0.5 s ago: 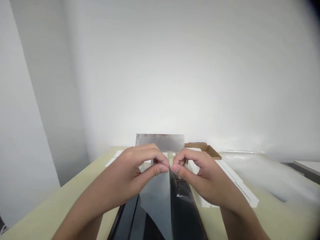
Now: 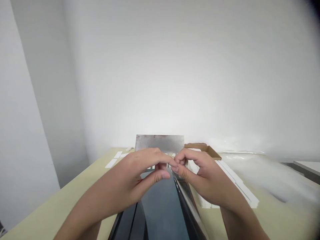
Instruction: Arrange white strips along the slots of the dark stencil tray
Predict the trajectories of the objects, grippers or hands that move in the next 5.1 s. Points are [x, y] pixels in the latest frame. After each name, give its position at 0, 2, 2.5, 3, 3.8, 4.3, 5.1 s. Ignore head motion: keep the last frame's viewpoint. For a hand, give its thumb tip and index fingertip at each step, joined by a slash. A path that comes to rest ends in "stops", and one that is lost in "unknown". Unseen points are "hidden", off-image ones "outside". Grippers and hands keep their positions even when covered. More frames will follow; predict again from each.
translucent frosted strip: [173, 207] hidden hidden hidden [167, 172] [171, 229] [155, 215]
translucent frosted strip: [159, 208] [168, 159] [182, 155] [181, 156] [220, 176] [219, 181] [217, 183]
translucent frosted strip: [149, 208] [155, 155] [173, 152] [170, 154] [213, 177] hidden hidden
clear plastic backing sheet: [178, 203] [197, 174] [200, 161] [208, 174] [226, 180] [231, 187] [231, 193]
right hand: [173, 166]/[176, 174] [203, 139]/[205, 146] [220, 137]/[221, 142] [219, 137]/[221, 142] [220, 138]/[221, 144] [216, 141]/[217, 147] [215, 142]/[216, 148]

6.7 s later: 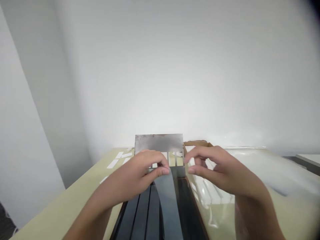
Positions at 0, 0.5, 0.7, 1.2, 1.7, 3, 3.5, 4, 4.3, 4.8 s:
translucent frosted strip: [170, 203] [157, 200] [156, 199] [158, 200] [160, 201] [159, 208] [155, 205] [153, 203] [177, 171] [162, 234]
translucent frosted strip: hidden [141, 203] [146, 196] [144, 200] [147, 203] [142, 186] [159, 160] [208, 144] [194, 143] [194, 142]
clear plastic backing sheet: [190, 200] [170, 201] [169, 200] [169, 200] [171, 201] [171, 196] [187, 182] [223, 162] [216, 159] [217, 161]
left hand: [166, 168]/[166, 175] [156, 170]/[156, 177] [157, 168]/[157, 175] [158, 169]/[161, 175] [153, 170]/[164, 179] [136, 194]/[148, 202] unknown
right hand: [189, 171]/[186, 168] [166, 171]/[168, 175] [164, 176]/[165, 182] [164, 172]/[168, 178] [165, 171]/[169, 177] [174, 169]/[179, 177] [189, 141]/[192, 149] [228, 129]/[230, 136] [222, 131]/[223, 140] [222, 131]/[223, 139]

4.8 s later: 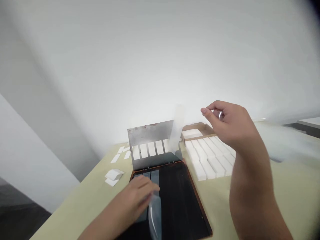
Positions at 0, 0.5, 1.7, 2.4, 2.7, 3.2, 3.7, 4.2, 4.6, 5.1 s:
translucent frosted strip: [155, 213] [166, 182] [170, 194] stops
translucent frosted strip: [177, 128] [178, 133] [168, 139] [127, 182] [131, 192] [136, 191] [138, 193] [142, 193] [142, 193] [145, 186]
clear plastic backing sheet: [200, 143] [206, 138] [195, 153] [146, 181] [146, 187] [149, 186] [151, 189] [154, 187] [157, 186] [161, 185]
left hand: [150, 192]/[159, 193] [159, 185]/[168, 186] [155, 189]/[159, 169] [127, 156]/[133, 151] [133, 154]/[137, 153] [137, 154]/[140, 157] [135, 159]/[145, 162] [128, 161]/[139, 172] [129, 161]/[140, 170] [129, 158]/[141, 165]
right hand: [203, 112]/[206, 119] [213, 106]/[216, 115] [195, 116]/[200, 125] [152, 151]/[157, 156] [145, 155]/[147, 159] [144, 154]/[148, 161] [144, 157]/[149, 164] [145, 159]/[149, 164] [145, 158]/[149, 164] [146, 154]/[151, 161]

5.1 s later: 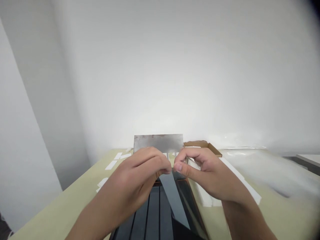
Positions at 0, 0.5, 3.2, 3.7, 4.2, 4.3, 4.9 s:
translucent frosted strip: [174, 200] [174, 201] hidden [161, 157] [178, 220] [177, 220] [179, 210]
clear plastic backing sheet: [191, 201] [194, 199] hidden hidden [272, 174] [272, 174] hidden

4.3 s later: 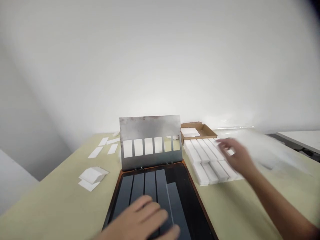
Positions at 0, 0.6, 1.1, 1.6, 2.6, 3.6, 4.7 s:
translucent frosted strip: [177, 210] [177, 196] stops
left hand: [163, 231]/[165, 224] [77, 170]/[74, 162] [79, 172]/[80, 164] [81, 170]/[86, 163] stops
right hand: [222, 151]/[219, 146] [181, 210]/[174, 187] [183, 209]/[174, 187] [182, 204]/[174, 186] [182, 217]/[170, 196] [180, 216]/[170, 190] [180, 213]/[171, 188]

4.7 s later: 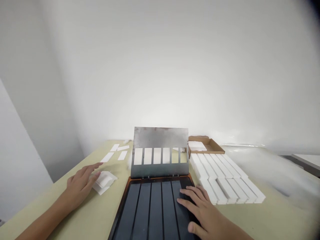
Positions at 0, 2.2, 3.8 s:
slotted metal stencil lid: [161, 152] [139, 239] [122, 232]
small stack of white cards: [105, 180] [105, 180] [74, 202]
left hand: [96, 172]/[102, 165] [99, 172]/[98, 166] [95, 172]/[94, 166]
right hand: [186, 229]/[177, 201] [141, 215]/[136, 179] [71, 233]/[53, 177]

